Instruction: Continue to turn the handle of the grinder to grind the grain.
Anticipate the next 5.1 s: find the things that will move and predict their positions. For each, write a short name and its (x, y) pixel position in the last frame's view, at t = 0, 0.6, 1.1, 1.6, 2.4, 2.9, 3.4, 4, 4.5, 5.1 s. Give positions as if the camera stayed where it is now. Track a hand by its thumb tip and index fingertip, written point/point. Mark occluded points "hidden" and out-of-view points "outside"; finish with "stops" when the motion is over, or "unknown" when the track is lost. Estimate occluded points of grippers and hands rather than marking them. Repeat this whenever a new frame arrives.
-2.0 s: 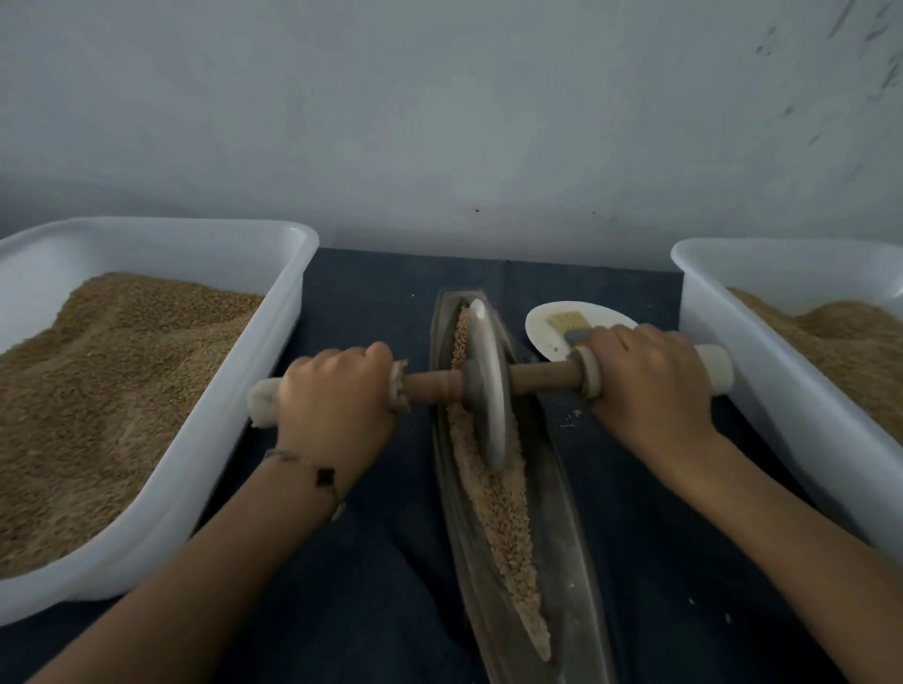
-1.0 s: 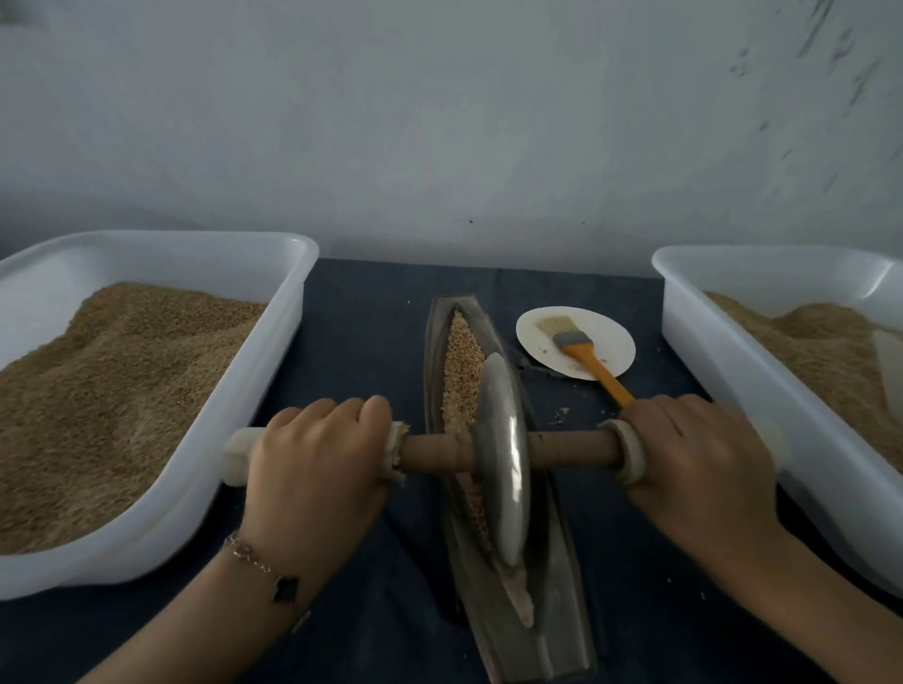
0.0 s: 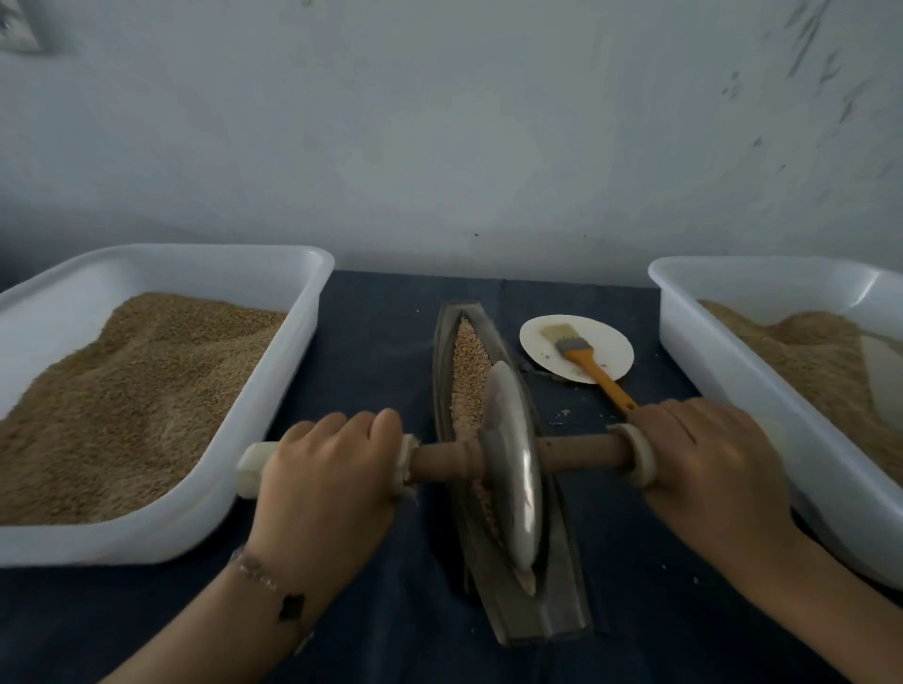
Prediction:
metal grinding wheel with wooden axle handle: (512, 458) (481, 353) (488, 382) (496, 444) (489, 353) (506, 455) (478, 349) (491, 393) (494, 422) (480, 362)
left hand: (381, 488)/(376, 477) (397, 349)/(387, 354) (402, 379)/(387, 381) (390, 439)/(375, 447) (410, 346)/(396, 355) (396, 468)/(380, 472) (402, 346)/(390, 355) (405, 386)/(392, 396) (394, 440)/(382, 439) (406, 365)/(391, 366)
right hand: (637, 450)/(637, 441) (587, 348)/(587, 343) (600, 388)/(598, 372) (642, 451)/(635, 429) (556, 355)/(561, 347) (624, 449)/(621, 435) (556, 347)/(559, 339) (591, 399)/(588, 377) (597, 408)/(601, 401) (576, 361)/(580, 354)

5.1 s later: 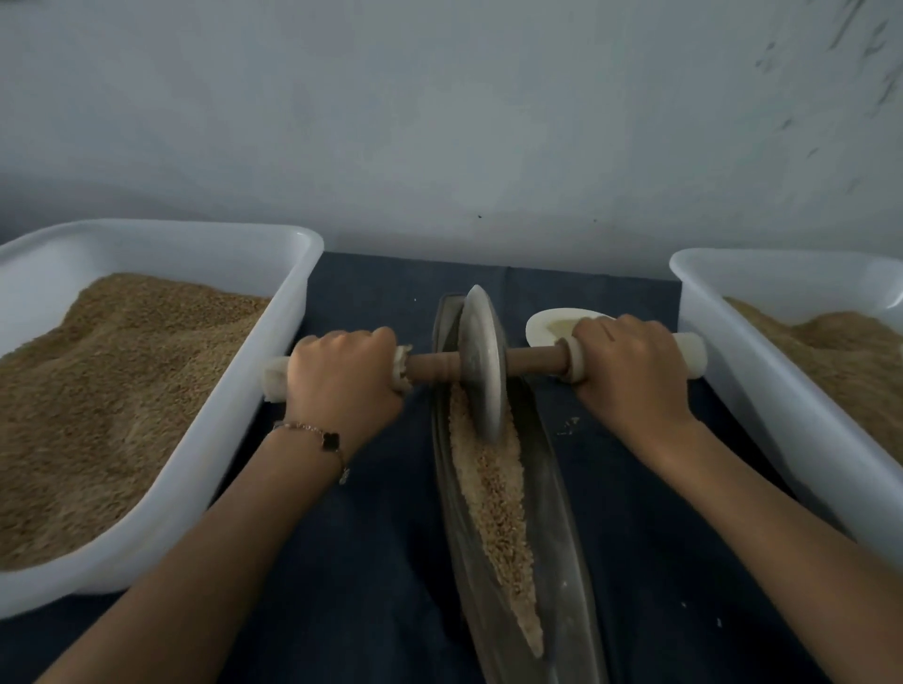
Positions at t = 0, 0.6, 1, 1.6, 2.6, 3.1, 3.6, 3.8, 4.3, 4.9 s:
metal grinding wheel with wooden axle handle: (483, 364) (517, 478) (479, 379) (495, 426) (485, 368) (507, 485) (478, 357) (478, 377) (504, 502) (483, 371)
left hand: (399, 365)/(382, 367) (370, 515)/(366, 505) (383, 382)/(372, 391) (380, 440)/(370, 446) (398, 352)/(379, 360) (352, 518)/(345, 506) (382, 353)/(374, 361) (382, 376)/(369, 384) (354, 582)/(349, 540) (400, 354)/(385, 361)
right hand: (588, 364)/(594, 357) (641, 472)/(645, 466) (594, 365)/(600, 363) (617, 420)/(623, 412) (594, 376)/(602, 367) (675, 486)/(673, 475) (598, 345)/(603, 344) (595, 373)/(603, 361) (674, 510)/(661, 475) (597, 389)/(588, 364)

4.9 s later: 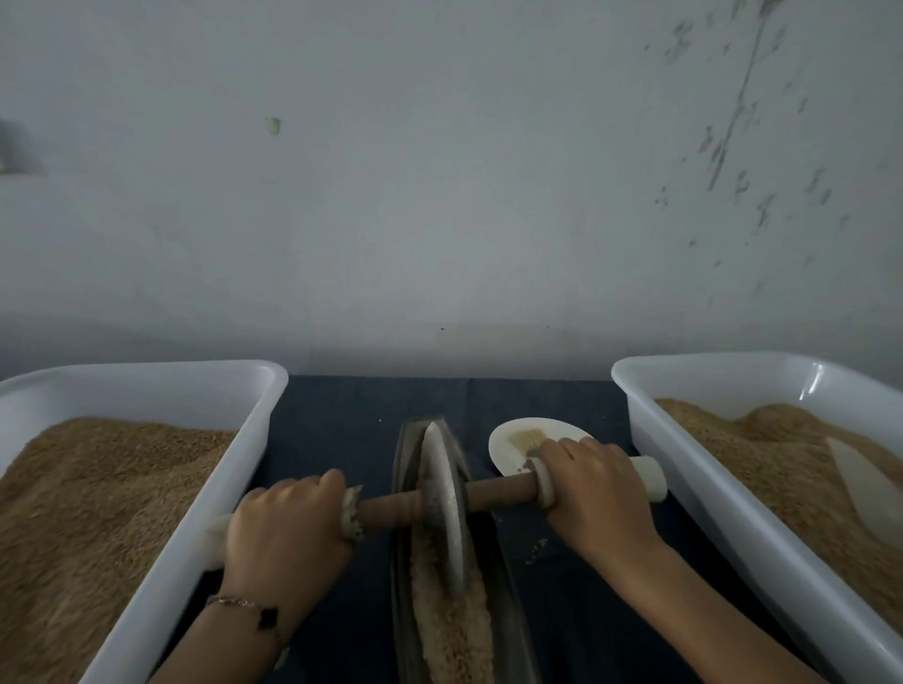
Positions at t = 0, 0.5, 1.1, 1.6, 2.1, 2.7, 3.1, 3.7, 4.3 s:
metal grinding wheel with wooden axle handle: (444, 502) (466, 640) (439, 482) (487, 640) (449, 501) (469, 643) (450, 522) (487, 585) (443, 533)
left hand: (360, 492)/(344, 502) (353, 635)/(314, 659) (351, 470)/(341, 480) (333, 630)/(295, 659) (354, 502)/(337, 516) outside (371, 508)/(351, 532) (370, 594)/(364, 588) (361, 534)/(343, 547)
right hand: (560, 509)/(548, 485) (649, 680)/(619, 617) (543, 468)/(542, 460) (674, 654)/(653, 636) (545, 484)/(554, 476) (655, 637)/(623, 572) (555, 518)/(544, 490) (577, 582)/(582, 562) (560, 513)/(561, 499)

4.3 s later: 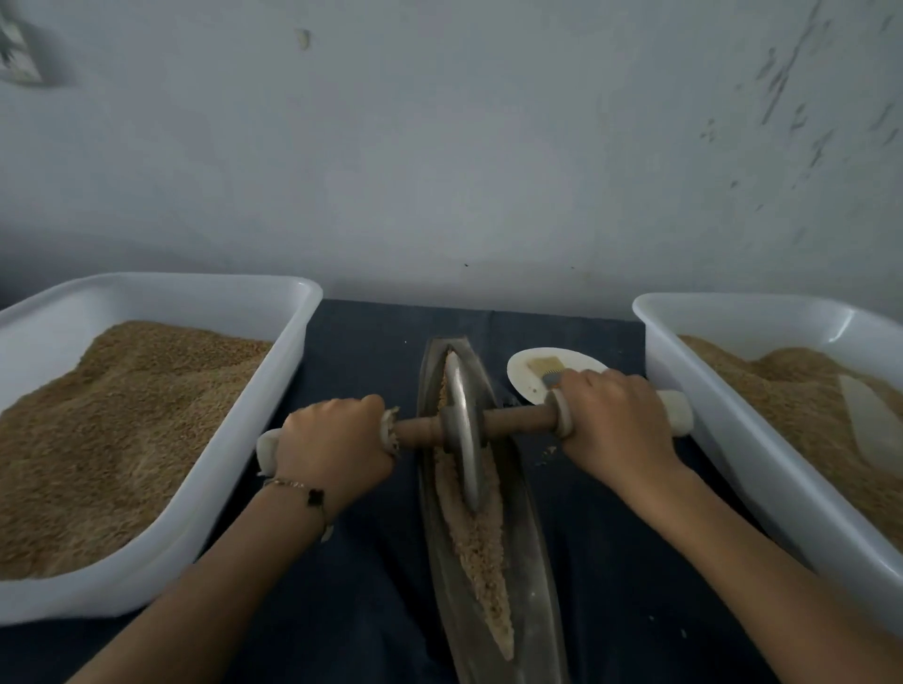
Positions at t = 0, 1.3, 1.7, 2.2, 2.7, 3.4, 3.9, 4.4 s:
metal grinding wheel with wooden axle handle: (463, 427) (462, 413) (458, 419) (483, 485) (460, 396) (478, 491) (467, 399) (484, 478)
left hand: (391, 423)/(375, 430) (389, 406)/(376, 415) (385, 417)/(368, 425) (364, 524)/(360, 515) (386, 387)/(376, 391) (381, 491)/(353, 498) (390, 392)/(374, 398) (364, 511)/(360, 489)
right hand: (570, 419)/(572, 407) (568, 398)/(564, 391) (567, 412)/(566, 395) (607, 495)/(605, 477) (558, 390)/(559, 383) (625, 492)/(619, 473) (552, 391)/(561, 387) (619, 490)/(622, 479)

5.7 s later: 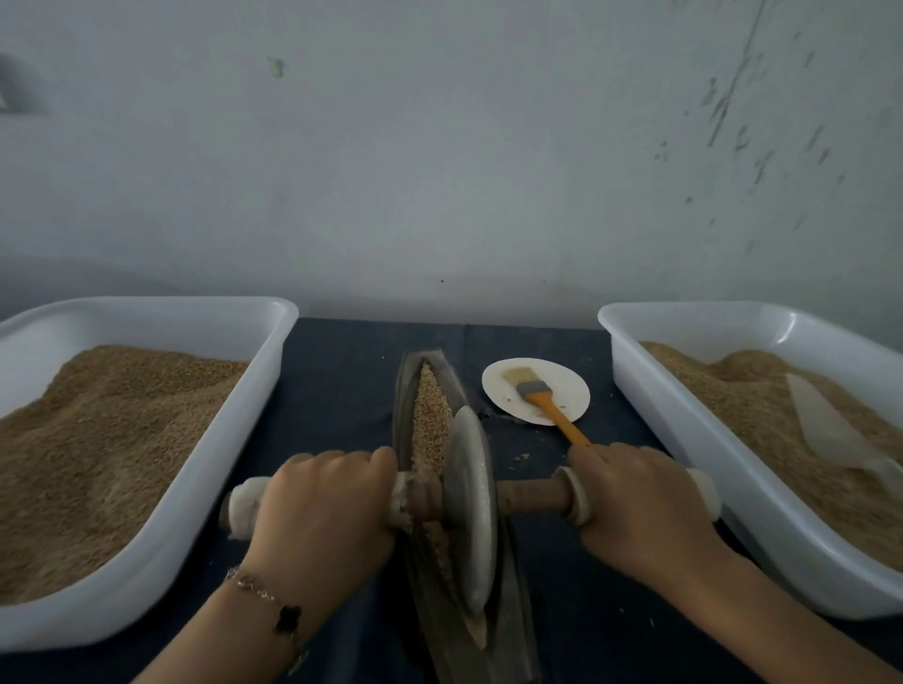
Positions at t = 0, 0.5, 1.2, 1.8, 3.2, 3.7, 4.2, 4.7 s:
metal grinding wheel with wooden axle handle: (471, 502) (441, 411) (473, 516) (434, 411) (438, 433) (459, 518) (439, 416) (460, 500)
left hand: (394, 515)/(382, 496) (383, 404)/(370, 416) (391, 504)/(375, 502) (379, 412)/(363, 422) (379, 435)/(359, 441) (376, 551)/(346, 533) (382, 409)/(364, 420) (384, 501)/(361, 503)
right hand: (580, 532)/(577, 504) (522, 409)/(516, 398) (606, 524)/(599, 511) (513, 395)/(516, 384) (535, 417)/(536, 412) (584, 495)/(583, 485) (520, 402)/(526, 402) (575, 512)/(565, 487)

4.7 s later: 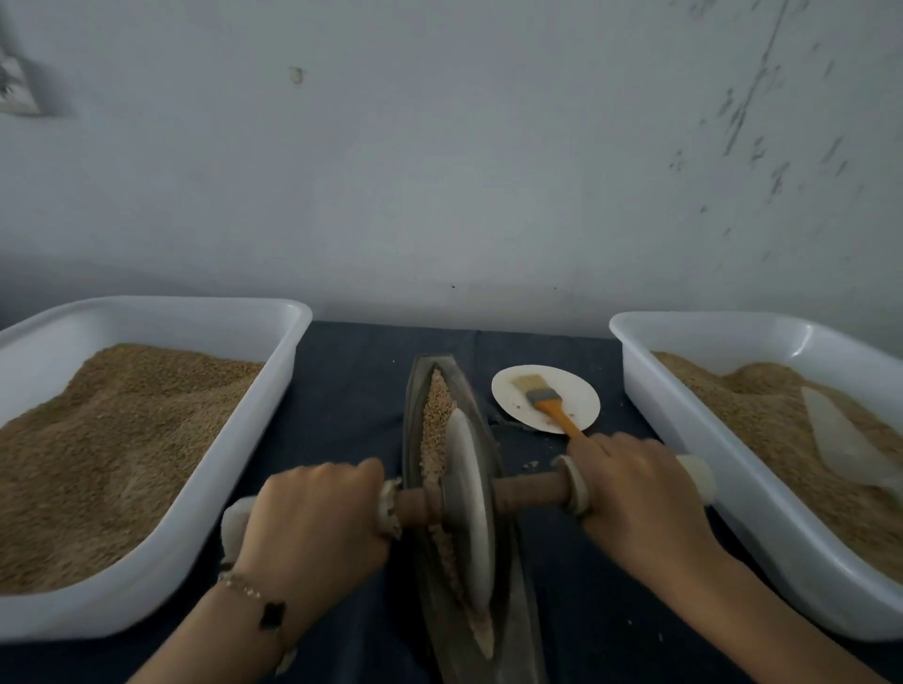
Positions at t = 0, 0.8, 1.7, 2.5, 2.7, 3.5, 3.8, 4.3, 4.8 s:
metal grinding wheel with wooden axle handle: (470, 502) (442, 402) (460, 437) (472, 513) (476, 511) (465, 471) (484, 525) (443, 418) (472, 496)
left hand: (394, 500)/(373, 501) (396, 403)/(379, 414) (400, 426)/(381, 434) (390, 516)/(365, 523) (391, 499)/(367, 506) (384, 468)/(368, 474) (383, 518)/(354, 525) (379, 417)/(364, 427) (371, 516)/(363, 507)
right hand: (585, 518)/(575, 492) (538, 397)/(535, 386) (545, 434)/(548, 421) (604, 523)/(588, 488) (574, 517)/(558, 461) (562, 471)/(562, 448) (614, 515)/(618, 514) (538, 413)/(544, 405) (581, 488)/(587, 484)

